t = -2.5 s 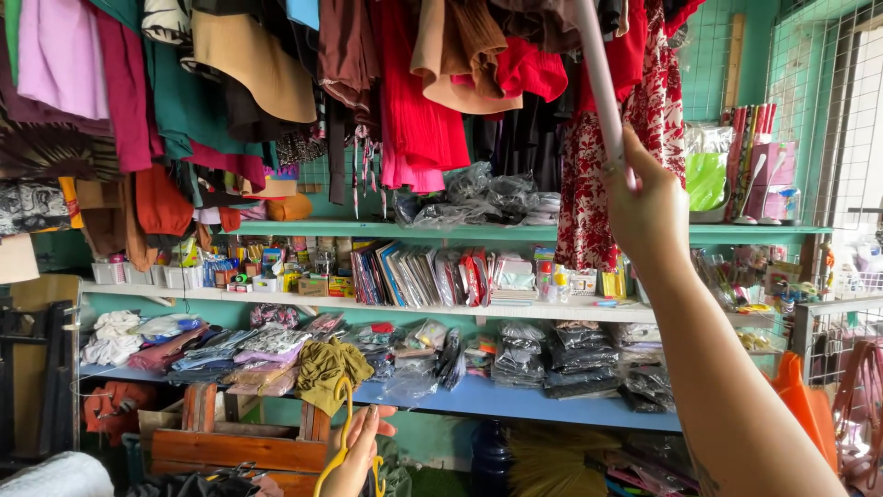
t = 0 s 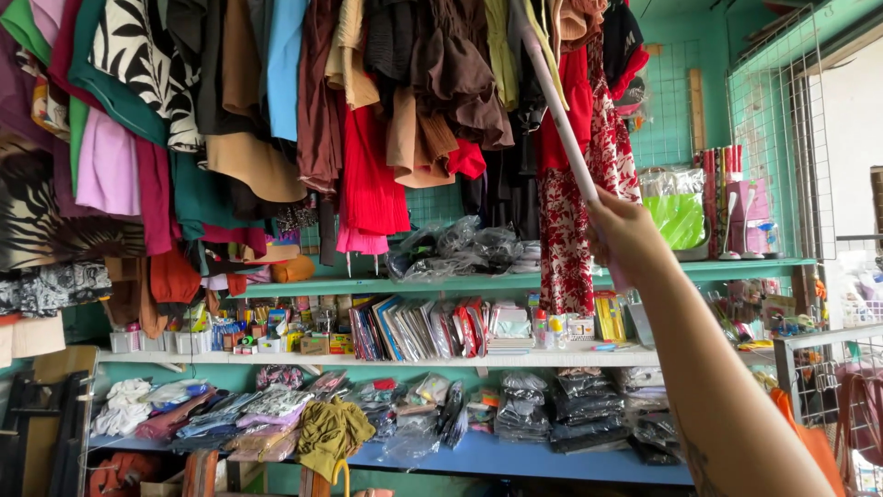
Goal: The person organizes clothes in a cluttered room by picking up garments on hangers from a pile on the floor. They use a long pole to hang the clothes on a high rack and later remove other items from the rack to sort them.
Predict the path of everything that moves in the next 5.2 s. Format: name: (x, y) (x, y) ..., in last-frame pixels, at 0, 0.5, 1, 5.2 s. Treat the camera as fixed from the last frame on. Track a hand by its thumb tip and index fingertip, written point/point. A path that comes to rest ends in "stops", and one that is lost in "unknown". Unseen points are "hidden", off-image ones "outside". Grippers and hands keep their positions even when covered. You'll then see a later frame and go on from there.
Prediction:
long pink forked pole: (566, 131) (558, 107) (556, 158) outside
right hand: (591, 204)/(584, 188) (574, 153)/(574, 140) (566, 221)/(569, 203) outside

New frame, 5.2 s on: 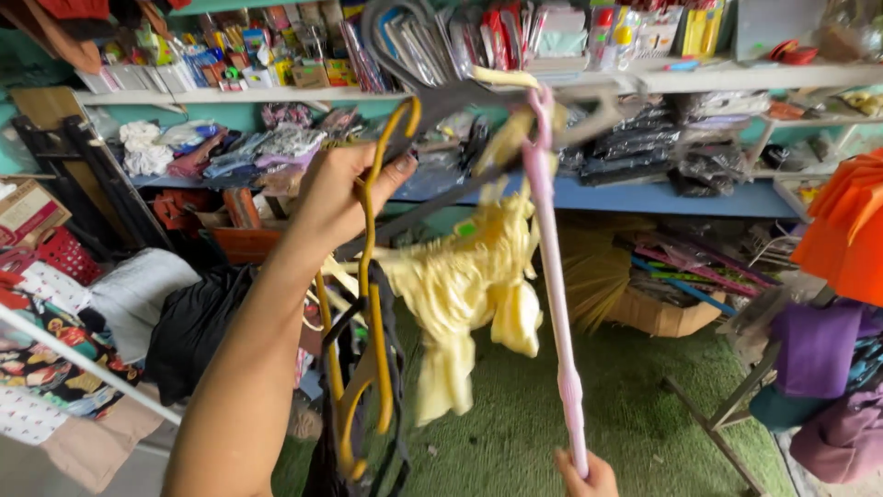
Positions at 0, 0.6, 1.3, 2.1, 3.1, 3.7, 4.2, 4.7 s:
long pink forked pole: (556, 290) (557, 344) (524, 360) (565, 388) outside stops
yellow plastic hanger: (362, 311) (363, 406) (424, 368) (348, 254) (533, 342) (523, 357) (511, 374) (536, 410)
black strappy top: (352, 414) (364, 447) (367, 473) (395, 460) (530, 459) (527, 422) (525, 455) (507, 465)
dark gray hanger with pale yellow top: (462, 248) (462, 310) (419, 296) (389, 283) (466, 350) (460, 374) (465, 360) (437, 403)
left hand: (410, 165)/(382, 192) (409, 228)/(349, 244) (385, 234)/(366, 248) (311, 201)/(297, 222) (472, 321)/(460, 316) (439, 312)/(436, 311) (437, 323)/(446, 338) (437, 367)/(426, 353)
right hand: (553, 448)/(559, 468) (533, 472)/(535, 484) (534, 456)/(538, 452) (571, 470)/(573, 473) (533, 414)/(541, 395) (619, 327)/(612, 332) (592, 305)/(588, 309) (569, 299)/(568, 299)

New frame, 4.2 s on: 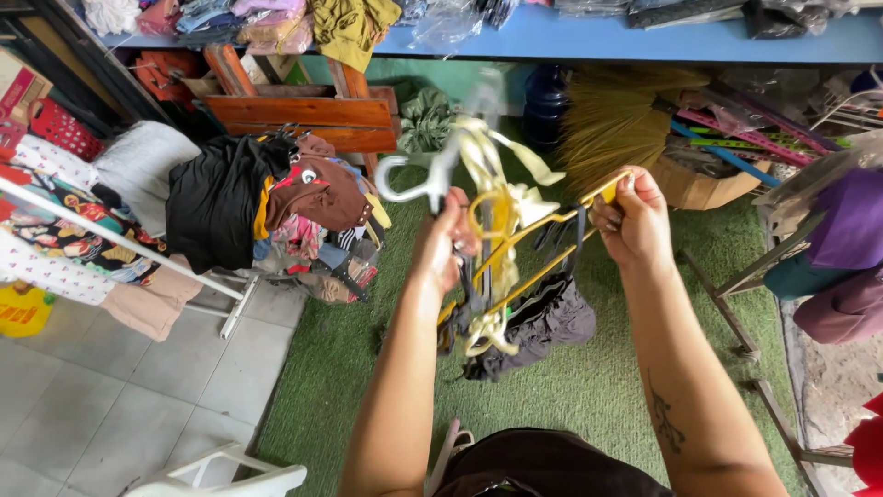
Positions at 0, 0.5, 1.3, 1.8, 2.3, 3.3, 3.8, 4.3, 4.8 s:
yellow plastic hanger: (531, 248) (554, 284) (367, 264) (305, 255) (294, 246) (299, 256) (301, 251) (286, 259) (260, 246)
black strappy top: (541, 324) (521, 333) (407, 324) (292, 335) (340, 315) (356, 289) (365, 292) (349, 297) (346, 290)
dark gray hanger with pale yellow top: (483, 235) (453, 277) (368, 257) (278, 276) (290, 284) (301, 283) (301, 277) (300, 272) (289, 277)
left hand: (452, 196)/(462, 212) (453, 242)/(440, 228) (356, 274)/(345, 246) (277, 296)/(275, 294) (281, 280)/(279, 285) (263, 297)/(268, 298) (273, 290)/(272, 282) (276, 275)/(279, 295) (258, 267)/(272, 287)
right hand: (630, 173)/(626, 177) (603, 168)/(603, 167) (427, 180)/(438, 174) (336, 220)/(335, 228) (313, 207)/(309, 205) (363, 193)/(346, 181) (351, 207)/(331, 181) (346, 228)/(318, 201) (285, 328)/(274, 308)

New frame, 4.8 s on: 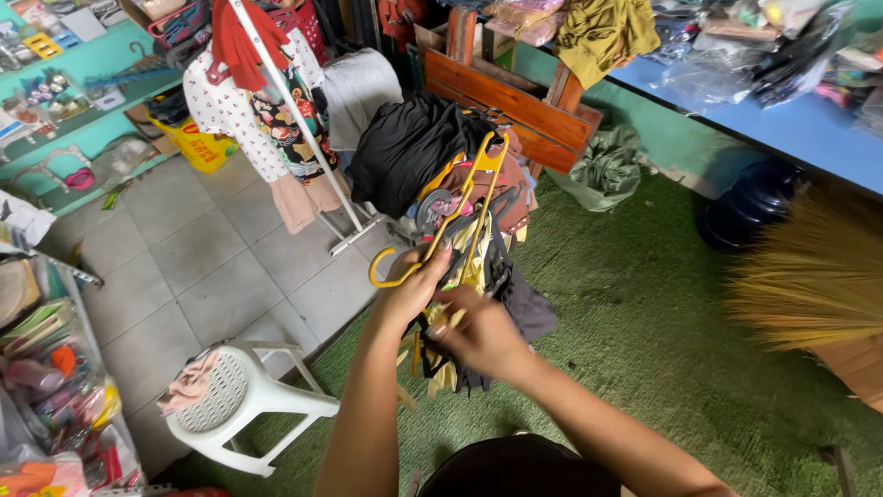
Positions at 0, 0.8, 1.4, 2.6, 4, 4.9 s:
yellow plastic hanger: (453, 228) (417, 198) (374, 91) (197, 36) hidden hidden
black strappy top: (508, 311) (344, 277) (369, 201) (168, 129) (255, 100) (516, 173)
dark gray hanger with pale yellow top: (462, 269) (307, 240) (326, 159) (149, 138) (259, 76) (578, 135)
left hand: (445, 248)/(439, 268) (352, 224)/(326, 217) (330, 171)/(321, 158) (158, 128)/(142, 123) (247, 98)/(251, 71) (506, 116)/(499, 107)
right hand: (445, 320)/(444, 296) (384, 219)/(376, 224) (345, 132)/(342, 131) (195, 37)/(192, 42) (280, 59)/(280, 50) (630, 116)/(633, 116)

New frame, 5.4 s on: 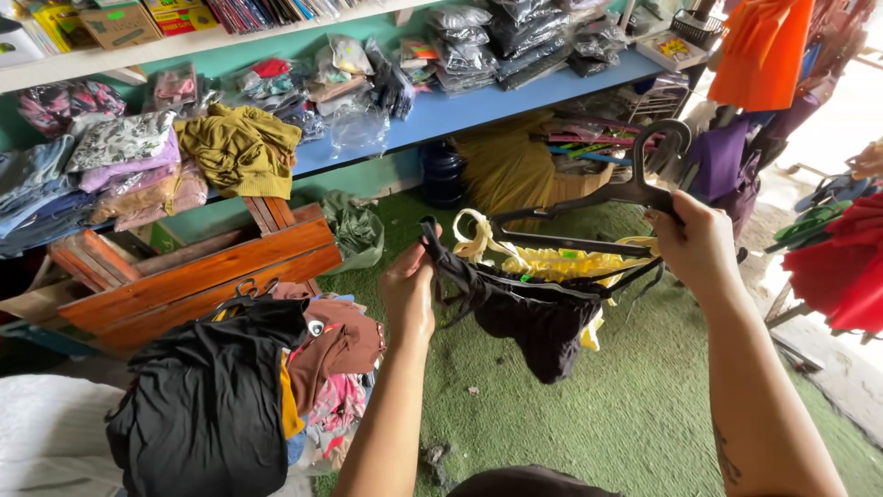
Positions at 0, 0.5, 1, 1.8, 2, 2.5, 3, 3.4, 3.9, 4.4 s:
black strappy top: (531, 315) (520, 336) (525, 312) (520, 337) (522, 331) (515, 346) (523, 330) (512, 353) (525, 354) (526, 368)
dark gray hanger with pale yellow top: (579, 248) (567, 242) (550, 252) (549, 275) (551, 282) (571, 275) (563, 279) (563, 285) (563, 301) (561, 304)
left hand: (433, 254)/(429, 232) (436, 248)/(436, 227) (468, 230)/(421, 219) (490, 256)/(450, 226) (502, 256)/(460, 218) (446, 244)/(457, 223) (452, 261)/(464, 238) (430, 258)/(429, 241) (491, 287)/(497, 260) (480, 291)/(485, 274)
right hand: (658, 213)/(656, 205) (648, 206)/(647, 209) (619, 233)/(626, 245) (598, 257)/(601, 264) (590, 258)/(592, 264) (629, 242)/(625, 249) (627, 255)/(622, 262) (634, 252)/(629, 258) (603, 269)/(601, 274) (595, 267)/(592, 271)

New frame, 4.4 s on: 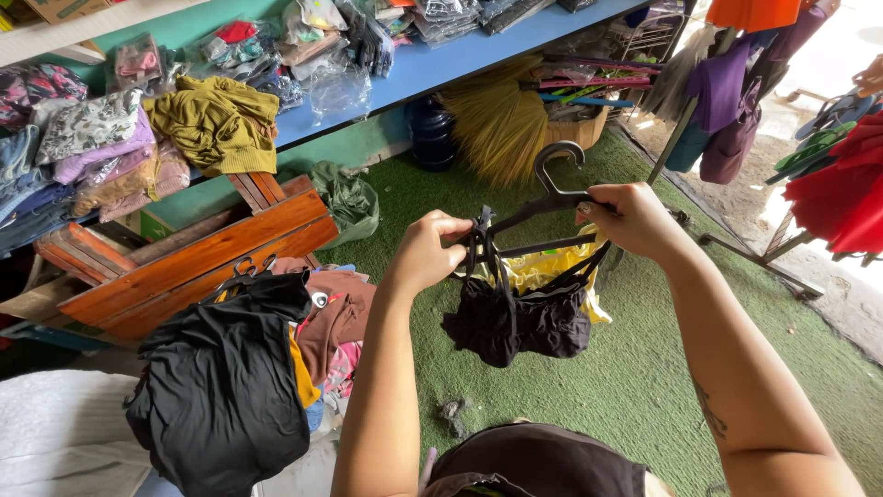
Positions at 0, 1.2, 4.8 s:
black strappy top: (520, 318) (452, 313) outside
dark gray hanger with pale yellow top: (552, 251) (461, 216) hidden
left hand: (468, 245)/(471, 227) (436, 198)/(439, 203) outside
right hand: (584, 210)/(581, 214) (477, 260)/(483, 248) unknown

